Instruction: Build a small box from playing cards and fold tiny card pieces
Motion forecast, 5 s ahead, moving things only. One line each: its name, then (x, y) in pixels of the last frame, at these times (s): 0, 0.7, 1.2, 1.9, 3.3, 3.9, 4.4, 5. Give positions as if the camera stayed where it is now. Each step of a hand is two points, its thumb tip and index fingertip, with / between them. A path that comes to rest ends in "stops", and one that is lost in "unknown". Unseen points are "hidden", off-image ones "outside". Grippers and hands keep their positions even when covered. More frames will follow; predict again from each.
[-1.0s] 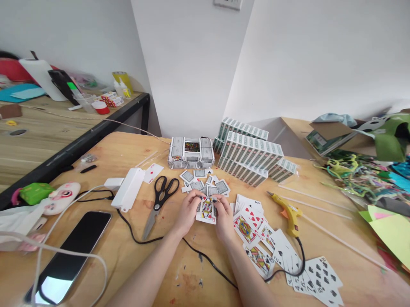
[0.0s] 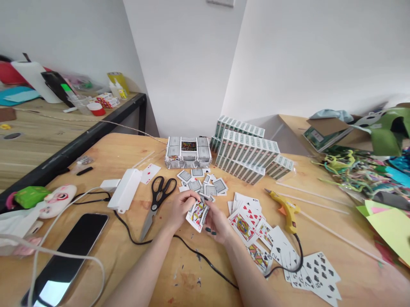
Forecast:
queen playing card: (198, 214) (190, 212) (197, 196) (199, 200) (207, 211) (208, 214) (208, 215) (207, 218)
left hand: (194, 201)/(198, 203) (192, 195)/(197, 196) (204, 198)/(197, 184) (205, 200)/(205, 202) (205, 198)/(202, 203) (207, 201)/(200, 213) (206, 201)/(200, 213) (206, 203)/(200, 216)
right hand: (204, 201)/(199, 209) (199, 210)/(195, 213) (203, 204)/(199, 204) (204, 206)/(198, 213) (214, 197)/(211, 204) (211, 197)/(208, 206) (210, 197)/(207, 206) (212, 201)/(209, 211)

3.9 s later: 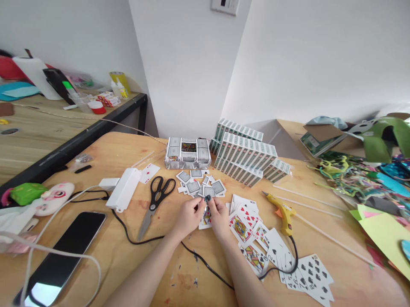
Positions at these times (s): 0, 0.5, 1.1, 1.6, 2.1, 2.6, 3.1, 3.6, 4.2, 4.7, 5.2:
left hand: (205, 201)/(198, 213) (204, 202)/(199, 214) (205, 204)/(198, 217) (205, 206)/(200, 219) (204, 204)/(200, 217) (206, 201)/(208, 203) (204, 205)/(212, 201) (206, 206)/(212, 202) (206, 206)/(211, 203) (203, 200)/(206, 197) (203, 200)/(205, 197)
right hand: (209, 198)/(206, 207) (209, 198)/(205, 207) (210, 202)/(207, 211) (211, 200)/(208, 212) (211, 198)/(209, 208) (212, 197)/(209, 200) (215, 196)/(212, 201) (215, 196)/(213, 200) (213, 197)/(210, 203) (208, 202)/(204, 195) (207, 206)/(203, 195)

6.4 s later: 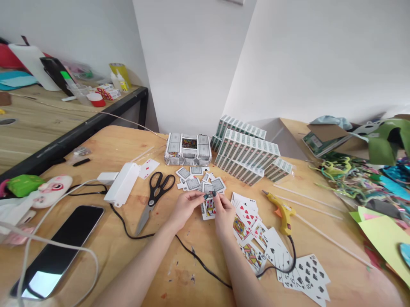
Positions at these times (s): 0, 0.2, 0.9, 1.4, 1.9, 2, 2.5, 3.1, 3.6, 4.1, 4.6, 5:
queen playing card: (209, 206) (208, 207) (212, 209) (211, 210) (210, 208) (205, 206) (202, 192) (198, 198) (204, 197) (201, 203) stops
left hand: (205, 198)/(207, 193) (206, 199)/(209, 195) (206, 203)/(211, 198) (206, 202)/(211, 198) (204, 198)/(208, 192) (202, 195)/(204, 188) (203, 193)/(203, 189) (197, 192)/(197, 186) (199, 193)/(203, 191) (195, 197)/(199, 200) (193, 197)/(199, 195) (194, 198)/(199, 196)
right hand: (215, 195)/(210, 196) (212, 195)/(209, 199) (217, 196)/(215, 202) (215, 196)/(211, 199) (216, 194)/(212, 197) (214, 195)/(211, 197) (213, 194)/(212, 196) (206, 199)/(205, 197) (208, 197)/(209, 193) (206, 200)/(205, 201) stops

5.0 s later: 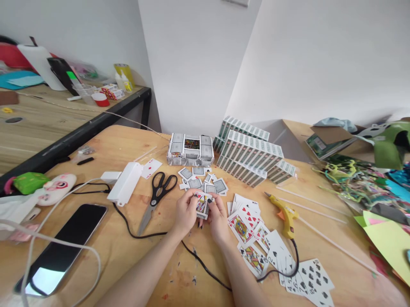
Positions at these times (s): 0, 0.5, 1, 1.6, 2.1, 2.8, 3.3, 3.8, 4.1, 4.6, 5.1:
left hand: (196, 198)/(201, 197) (197, 199)/(200, 199) (197, 198)/(200, 200) (196, 200)/(201, 204) (205, 196)/(205, 198) (203, 196)/(205, 203) (203, 198)/(205, 203) (203, 198)/(202, 206) (202, 196)/(203, 203) (201, 196)/(206, 194) (203, 199)/(208, 197)
right hand: (208, 201)/(207, 198) (207, 202)/(207, 202) (209, 202)/(203, 199) (205, 202)/(199, 208) (207, 199)/(200, 203) (204, 199)/(197, 209) (203, 202)/(198, 213) (203, 208)/(197, 210) (204, 209)/(198, 211) (208, 199)/(200, 200) (213, 200)/(206, 196)

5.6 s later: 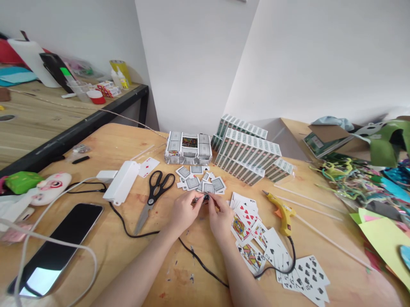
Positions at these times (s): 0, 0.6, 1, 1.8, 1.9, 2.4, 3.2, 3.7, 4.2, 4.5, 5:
left hand: (201, 199)/(202, 199) (202, 199)/(201, 200) (202, 198)/(205, 194) (202, 202)/(209, 195) (202, 202)/(209, 193) (202, 199)/(206, 194) (202, 201)/(206, 189) (202, 194)/(203, 194) (202, 193)/(203, 192) (200, 192)/(202, 191) (196, 190)/(198, 187)
right hand: (212, 199)/(207, 195) (210, 201)/(206, 195) (212, 199)/(207, 195) (214, 199)/(210, 196) (214, 198)/(211, 196) (212, 198)/(210, 194) (211, 196)/(213, 200) (209, 195)/(212, 197) (210, 196)/(210, 199) (216, 194)/(211, 203) (220, 193)/(215, 198)

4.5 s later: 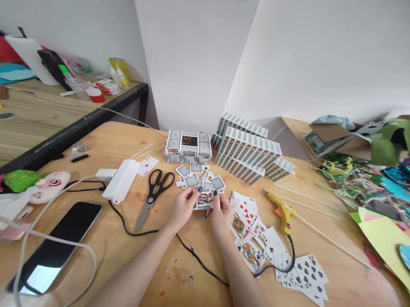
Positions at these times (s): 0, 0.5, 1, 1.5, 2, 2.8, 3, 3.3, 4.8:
queen playing card: (205, 199) (206, 197) (203, 197) (205, 196) (206, 195) (216, 202) (220, 203) (221, 202) (216, 197)
left hand: (200, 191)/(202, 190) (196, 189)/(197, 186) (198, 190)/(200, 184) (197, 192)/(203, 188) (195, 191)/(200, 188) (215, 211)/(222, 194) (217, 213)/(225, 200) (216, 217)/(227, 208) (208, 208)/(216, 206)
right hand: (216, 193)/(211, 202) (219, 192)/(215, 197) (210, 194)/(199, 193) (212, 194)/(203, 194) (209, 198)/(209, 189) (219, 196)/(215, 191) (221, 195)/(214, 192) (222, 195)/(214, 194) (217, 199)/(217, 185)

